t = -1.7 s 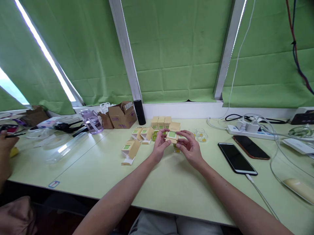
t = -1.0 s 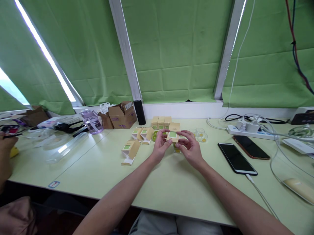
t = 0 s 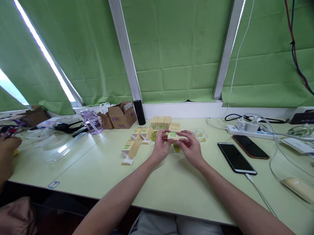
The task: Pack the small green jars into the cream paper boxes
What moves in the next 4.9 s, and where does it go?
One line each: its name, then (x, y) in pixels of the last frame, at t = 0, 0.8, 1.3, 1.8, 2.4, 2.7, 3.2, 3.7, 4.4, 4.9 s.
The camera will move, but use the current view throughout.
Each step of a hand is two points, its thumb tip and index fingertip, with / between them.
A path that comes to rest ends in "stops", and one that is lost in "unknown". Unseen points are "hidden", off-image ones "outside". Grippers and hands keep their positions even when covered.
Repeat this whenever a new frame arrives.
cream paper box with green label: (174, 133) (176, 126) (166, 128) (163, 134) (168, 142) (169, 144) (171, 145) (172, 146) (173, 148) (177, 151)
small green jar: (177, 148) (177, 148) (177, 148) (177, 147) (181, 144) (181, 144) (181, 144) (181, 144) (187, 136) (178, 135)
left hand: (173, 138)/(169, 133) (173, 140)/(171, 130) (170, 136)/(163, 128) (166, 136)/(160, 131) (169, 145)/(164, 134) (168, 142)/(162, 134) (166, 137)/(167, 134) (163, 144)/(166, 134) (164, 145)/(168, 135) (168, 148)/(172, 137)
right hand: (177, 141)/(177, 134) (175, 143)/(175, 132) (175, 147)/(172, 133) (180, 148)/(178, 138) (184, 148)/(183, 140) (184, 148)/(183, 140) (184, 147)/(183, 140) (184, 147)/(183, 140) (188, 138)/(189, 132) (181, 140)/(182, 131)

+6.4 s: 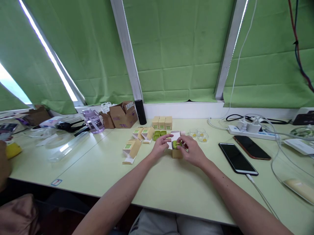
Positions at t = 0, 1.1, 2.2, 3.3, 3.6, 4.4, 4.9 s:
left hand: (168, 148)/(174, 137) (168, 148)/(173, 137) (168, 144)/(174, 137) (177, 144)/(173, 138) stops
right hand: (180, 147)/(178, 145) (179, 144)/(177, 146) (188, 140)/(187, 136) (187, 142)/(187, 136) (187, 143)/(187, 136) (180, 142)/(184, 137) (180, 143)/(183, 137)

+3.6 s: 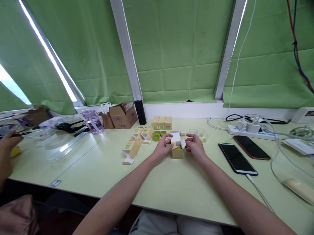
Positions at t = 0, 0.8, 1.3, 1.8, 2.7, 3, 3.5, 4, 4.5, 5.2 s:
right hand: (187, 143)/(187, 136) (180, 143)/(184, 137) (179, 144)/(183, 137) (179, 144)/(183, 137) (179, 144)/(182, 137) (183, 142)/(182, 138) (181, 147)/(181, 146) (182, 149)/(182, 148) stops

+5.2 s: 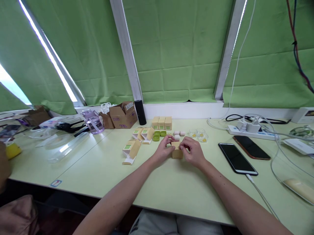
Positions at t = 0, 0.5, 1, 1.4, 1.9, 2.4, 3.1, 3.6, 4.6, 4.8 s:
cream paper box with green label: (177, 151) (177, 149) (178, 149) (177, 148) (177, 147) (178, 147) (178, 119) (178, 122) (174, 121) (174, 121)
left hand: (176, 148)/(174, 141) (173, 142)/(170, 137) (173, 144)/(171, 136) (169, 143)/(169, 136) (167, 141)/(167, 135) (179, 150)/(183, 137) (175, 122)/(178, 116) (176, 126)/(178, 123) (184, 129)/(182, 123) (185, 128)/(181, 121)
right hand: (182, 148)/(181, 150) (187, 145)/(184, 137) (184, 150)/(180, 138) (187, 144)/(184, 137) (187, 149)/(185, 149) (188, 148)/(184, 149) (188, 148)/(184, 145) stops

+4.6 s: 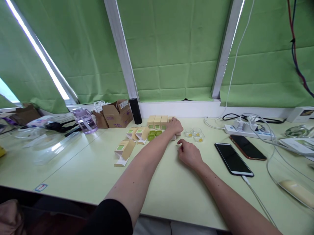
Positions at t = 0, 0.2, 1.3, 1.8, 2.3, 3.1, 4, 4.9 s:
small green jar: (151, 137) (151, 137) (151, 137) (151, 137) (151, 138) hidden (160, 141) (169, 144)
left hand: (180, 128)/(178, 122) (181, 128)/(177, 121) (165, 109)/(169, 109) (149, 138)/(154, 136) (147, 142)/(150, 140) unknown
right hand: (182, 149)/(179, 145) (182, 149)/(179, 145) (181, 150)/(178, 146) (180, 151)/(177, 148) (180, 151)/(177, 148) (179, 151)/(177, 151) (177, 149)/(176, 146) (173, 150)/(172, 137)

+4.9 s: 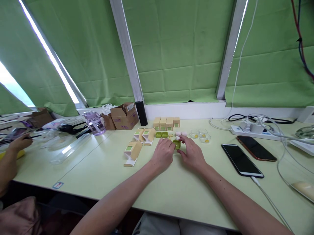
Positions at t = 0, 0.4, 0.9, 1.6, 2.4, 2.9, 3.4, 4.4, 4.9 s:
small green jar: (177, 144) (177, 143) (177, 142) (177, 143) (176, 141) (176, 142) (177, 141) (177, 145) (171, 140)
left hand: (171, 148)/(173, 151) (172, 148)/(175, 146) (171, 147)/(175, 140) (172, 146)/(175, 139) (173, 144)/(173, 141) (173, 144)/(172, 143) (170, 143)/(172, 144) (176, 149)/(175, 141) (172, 146)/(172, 137)

